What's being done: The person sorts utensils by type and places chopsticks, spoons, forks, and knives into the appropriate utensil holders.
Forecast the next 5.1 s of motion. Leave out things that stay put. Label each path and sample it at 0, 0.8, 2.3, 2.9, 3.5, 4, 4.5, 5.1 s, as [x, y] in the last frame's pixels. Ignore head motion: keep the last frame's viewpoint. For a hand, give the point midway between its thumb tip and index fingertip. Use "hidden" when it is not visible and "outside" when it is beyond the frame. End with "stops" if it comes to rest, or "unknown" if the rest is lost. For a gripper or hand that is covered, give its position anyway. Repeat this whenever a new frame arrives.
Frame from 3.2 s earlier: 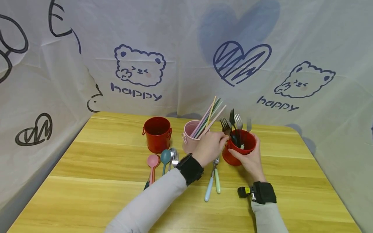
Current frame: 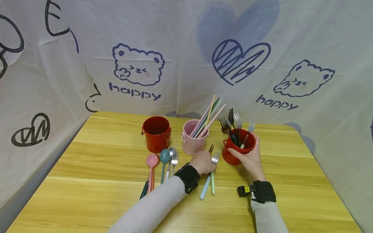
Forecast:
fork with light green handle: [212, 172] [210, 169] [212, 157] [220, 141] [224, 126] [229, 126] [234, 135] [237, 143]
left hand: [210, 164] [207, 162] [212, 150] [218, 137] [222, 123] [228, 124] [231, 130] [222, 148]

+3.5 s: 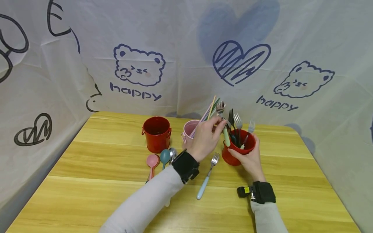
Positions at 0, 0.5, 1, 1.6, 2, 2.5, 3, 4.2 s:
fork with light green handle: [224, 126] [229, 127] [234, 135] [237, 144] stops
left hand: [222, 124] [228, 124] [231, 131] [222, 148] [214, 154] [207, 161] [208, 163] [209, 166]

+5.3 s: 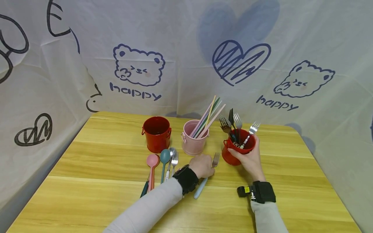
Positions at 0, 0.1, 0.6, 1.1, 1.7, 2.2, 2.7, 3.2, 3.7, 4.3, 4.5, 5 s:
fork with light blue handle: [206, 179] [206, 179] [203, 177] [206, 174] [208, 166] [211, 157] [217, 142] [223, 128] [228, 128] [232, 135] stops
left hand: [208, 168] [208, 168] [206, 166] [207, 162] [210, 155] [212, 147] [217, 135] [220, 123] [225, 123] [228, 131] [226, 136] [219, 148]

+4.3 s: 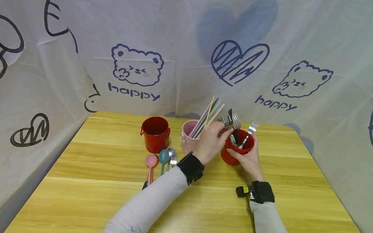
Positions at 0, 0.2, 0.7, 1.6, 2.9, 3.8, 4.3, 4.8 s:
fork with pale yellow handle: [173, 162] [173, 162] [173, 162] [173, 162] [173, 162] [173, 162] [168, 180] [175, 178]
left hand: [227, 131] [225, 136] [218, 148] [201, 154] [157, 123] [153, 127] [151, 130] [149, 142]
right hand: [234, 140] [234, 139] [234, 140] [239, 138] [203, 141] [172, 171] [170, 171] [176, 168]

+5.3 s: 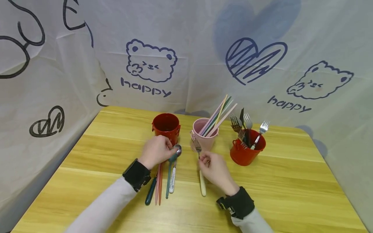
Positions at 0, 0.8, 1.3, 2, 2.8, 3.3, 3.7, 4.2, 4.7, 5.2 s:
fork with pale yellow handle: [200, 167] [250, 156] [276, 130] [264, 141] stops
pink plastic spoon: [159, 176] [159, 176] [159, 176] [159, 176] [159, 176] [159, 176] [159, 176] [159, 176] [154, 174] [148, 175]
left hand: [174, 149] [220, 148] [235, 143] [231, 146] [204, 149] [169, 151] [156, 162] [158, 170] [158, 170] [155, 170]
right hand: [197, 159] [246, 152] [274, 126] [253, 138] [228, 148] [191, 144] [176, 136] [168, 129] stops

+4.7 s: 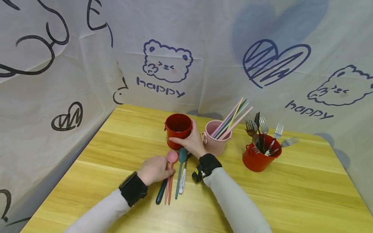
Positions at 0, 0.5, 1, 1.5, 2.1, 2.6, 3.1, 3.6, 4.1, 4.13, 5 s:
pink plastic spoon: [170, 175] [162, 175] [152, 171] [146, 157] [157, 125] [172, 110] [184, 120] [188, 123] stops
left hand: [169, 170] [166, 169] [158, 165] [153, 150] [161, 122] [174, 106] [180, 113] [175, 123] [169, 128] [168, 129] [169, 154]

